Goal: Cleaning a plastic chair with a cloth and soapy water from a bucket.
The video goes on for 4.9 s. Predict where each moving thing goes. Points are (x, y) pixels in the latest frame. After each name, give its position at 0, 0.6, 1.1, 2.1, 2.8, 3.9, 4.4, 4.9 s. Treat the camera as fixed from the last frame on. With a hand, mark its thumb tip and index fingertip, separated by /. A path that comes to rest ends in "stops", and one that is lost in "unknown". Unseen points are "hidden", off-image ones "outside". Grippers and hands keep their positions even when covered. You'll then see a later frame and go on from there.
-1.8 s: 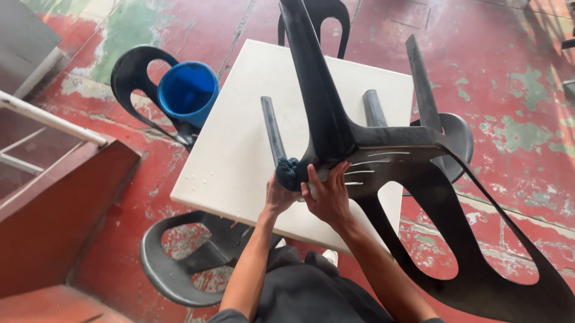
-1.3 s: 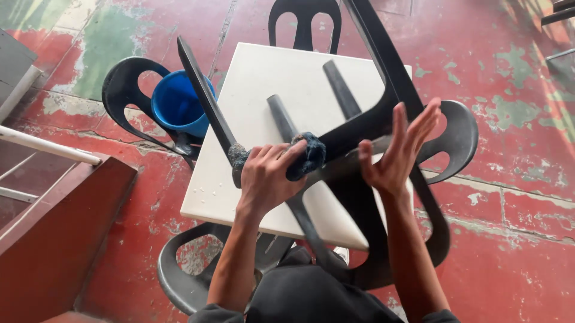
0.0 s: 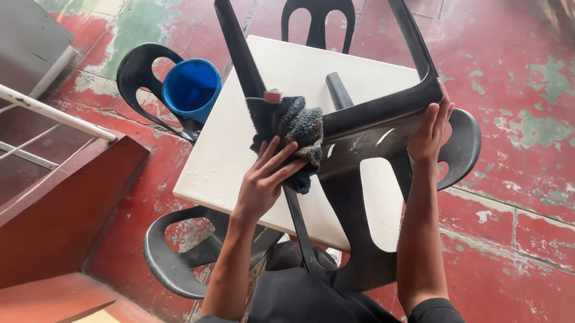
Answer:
black plastic chair: (346, 157) (319, 148) (312, 143) (347, 145) (340, 125) (344, 129) (347, 129) (349, 130)
dark blue cloth: (295, 133) (250, 134) (252, 59) (282, 43) (272, 19) (316, 111) (263, 28) (257, 29)
left hand: (280, 172)/(305, 162) (220, 140)/(213, 122) (256, 83)/(254, 61) (284, 58)/(271, 42) (272, 31)/(260, 19) (325, 122)/(310, 109) (274, 37)/(264, 38) (264, 36)/(250, 31)
right hand: (436, 105)/(438, 81) (341, 117)/(344, 103) (313, 114)/(299, 119) (370, 103)/(346, 111) (322, 109)/(336, 102) (318, 123)/(340, 125) (322, 120)/(335, 111) (314, 121)/(329, 108)

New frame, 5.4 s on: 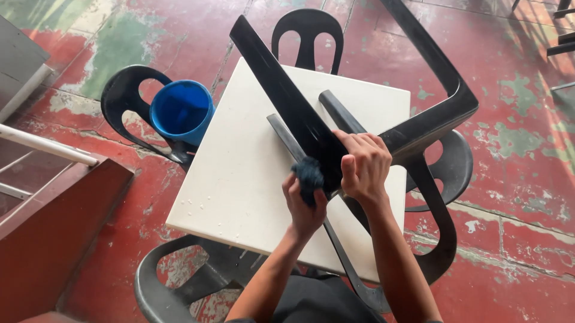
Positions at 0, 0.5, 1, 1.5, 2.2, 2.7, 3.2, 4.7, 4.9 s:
black plastic chair: (355, 161) (333, 163) (360, 167) (347, 158) (368, 146) (373, 138) (345, 122) (348, 126) (348, 137)
dark blue cloth: (309, 177) (317, 192) (313, 179) (315, 181) (380, 192) (393, 158) (357, 144) (379, 227) (380, 207)
left hand: (320, 189)/(303, 176) (323, 204)/(321, 203) (311, 192)/(308, 183) (313, 191)/(310, 179) (386, 209)/(384, 191) (397, 178)/(392, 167) (364, 159)/(358, 152) (375, 239)/(374, 220) (375, 222)/(374, 206)
right hand: (349, 156)/(336, 132) (344, 137)/(325, 124) (336, 207)/(338, 198) (336, 192)/(329, 212) (397, 139)/(362, 156) (419, 136)/(372, 135) (388, 116)/(340, 114) (402, 237)/(380, 229) (398, 239)/(377, 226)

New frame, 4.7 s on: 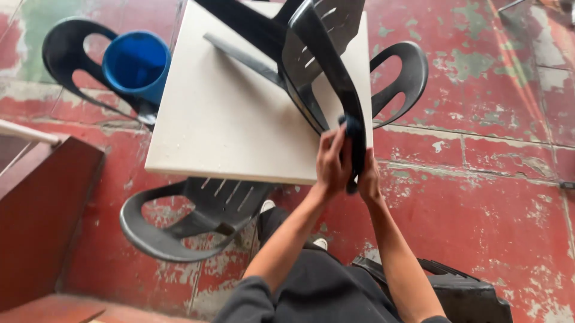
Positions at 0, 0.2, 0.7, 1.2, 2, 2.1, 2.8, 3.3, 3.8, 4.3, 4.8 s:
black plastic chair: (310, 54) (312, 64) (302, 56) (263, 31) (294, 44) (297, 45) (308, 71) (300, 59) (306, 47) (311, 55) (270, 65)
dark blue cloth: (349, 130) (348, 114) (322, 177) (280, 152) (263, 146) (258, 148) (277, 153) (289, 173) (313, 174) (305, 150) (252, 177)
left hand: (347, 143)/(344, 123) (346, 130)/(343, 114) (312, 159)/(314, 155) (290, 120)/(294, 126) (311, 122)/(298, 126) (307, 127)/(291, 129) (294, 152)/(282, 146) (296, 138)/(278, 129) (303, 137)/(313, 146) (288, 142)/(295, 137) (254, 134)/(244, 135)
right hand: (374, 151)/(355, 151) (371, 154)/(352, 149) (337, 168)/(329, 144) (322, 145)/(320, 119) (344, 161)/(337, 160) (332, 167)/(331, 175) (336, 160)/(343, 152) (340, 145)/(347, 141) (325, 117)/(328, 95) (277, 154)/(282, 110) (264, 183)/(253, 157)

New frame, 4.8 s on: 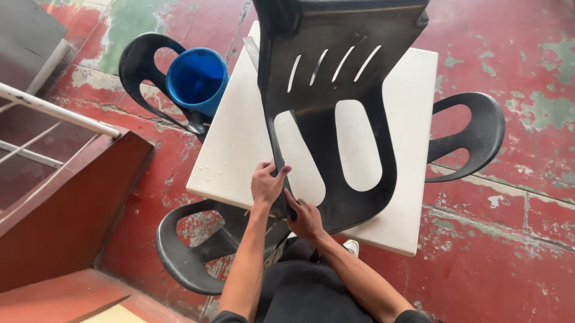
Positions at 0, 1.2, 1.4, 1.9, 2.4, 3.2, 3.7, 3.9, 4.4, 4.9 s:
black plastic chair: (319, 99) (305, 102) (303, 104) (327, 106) (317, 101) (311, 100) (316, 95) (316, 98) (308, 102) (314, 104)
dark blue cloth: (280, 208) (346, 197) (360, 183) (332, 204) (341, 209) (340, 201) (279, 164) (279, 166) (301, 202) (273, 150)
left hand: (290, 167)/(280, 164) (324, 192)/(318, 179) (319, 195)/(313, 185) (313, 202)/(295, 192) (281, 186)/(280, 186) (284, 185)/(283, 190) (266, 169)/(289, 179) (260, 171)/(278, 176) (266, 163)/(273, 166) (254, 162)/(275, 175)
right hand: (291, 215)/(285, 188) (349, 192)/(343, 192) (346, 191)/(358, 188) (341, 204)/(346, 201) (343, 230)/(337, 192) (331, 200)/(328, 186) (290, 166)/(281, 149) (292, 167)/(284, 151) (307, 224)/(292, 214) (275, 148)/(276, 135)

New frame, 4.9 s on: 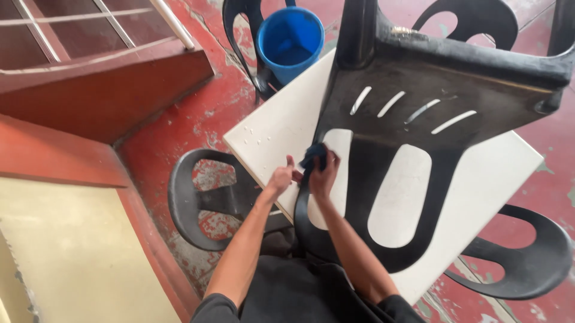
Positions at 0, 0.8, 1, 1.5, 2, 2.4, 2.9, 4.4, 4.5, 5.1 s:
dark blue cloth: (314, 157) (329, 137) (316, 137) (320, 149) (308, 165) (309, 213) (333, 230) (354, 227) (355, 226) (357, 174)
left hand: (290, 156)/(301, 177) (293, 150)/(305, 181) (292, 149)/(308, 180) (288, 155)/(306, 181) (277, 177)/(297, 176) (281, 194)/(281, 189) (309, 238)/(316, 220) (366, 254)/(361, 224) (364, 255)/(360, 224) (364, 197)/(366, 174)
right hand: (317, 156)/(325, 145) (329, 140)/(342, 129) (323, 135)/(331, 131) (322, 151)/(329, 142) (310, 164)/(316, 152) (301, 229)/(300, 215) (334, 254)/(331, 248) (369, 260)/(377, 247) (366, 257)/(379, 244) (348, 244)/(369, 241)

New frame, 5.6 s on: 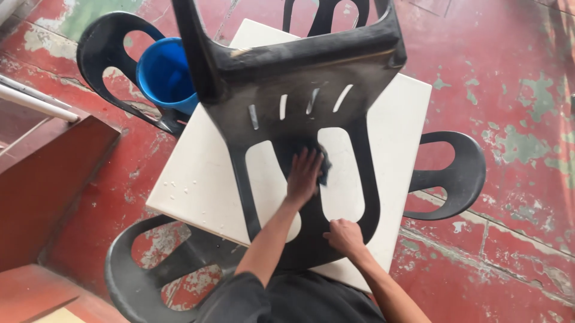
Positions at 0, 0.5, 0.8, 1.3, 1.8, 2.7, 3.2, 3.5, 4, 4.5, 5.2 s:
black plastic chair: (295, 130) (293, 132) (294, 132) (299, 131) (297, 132) (296, 136) (296, 132) (317, 145) (318, 151) (311, 151) (314, 158)
dark blue cloth: (313, 161) (316, 208) (304, 173) (318, 208) (313, 152) (310, 177) (335, 240) (318, 255) (308, 256) (355, 243) (356, 242)
left hand: (319, 171)/(321, 154) (331, 224)/(329, 209) (312, 178)/(306, 161) (325, 219)/(315, 199) (322, 161)/(318, 144) (320, 183)/(307, 170) (338, 257)/(332, 239) (315, 274)/(318, 255) (307, 274)/(311, 258) (360, 256)/(354, 235) (364, 252)/(356, 233)
right hand: (324, 235)/(336, 232) (329, 236)/(334, 226) (329, 244)/(334, 223) (330, 246)/(336, 224) (332, 249)/(339, 229) (342, 245)/(341, 226) (367, 209)/(370, 213) (362, 241)/(365, 244) (380, 247)/(366, 237) (390, 224)/(367, 227) (397, 203)/(363, 212)

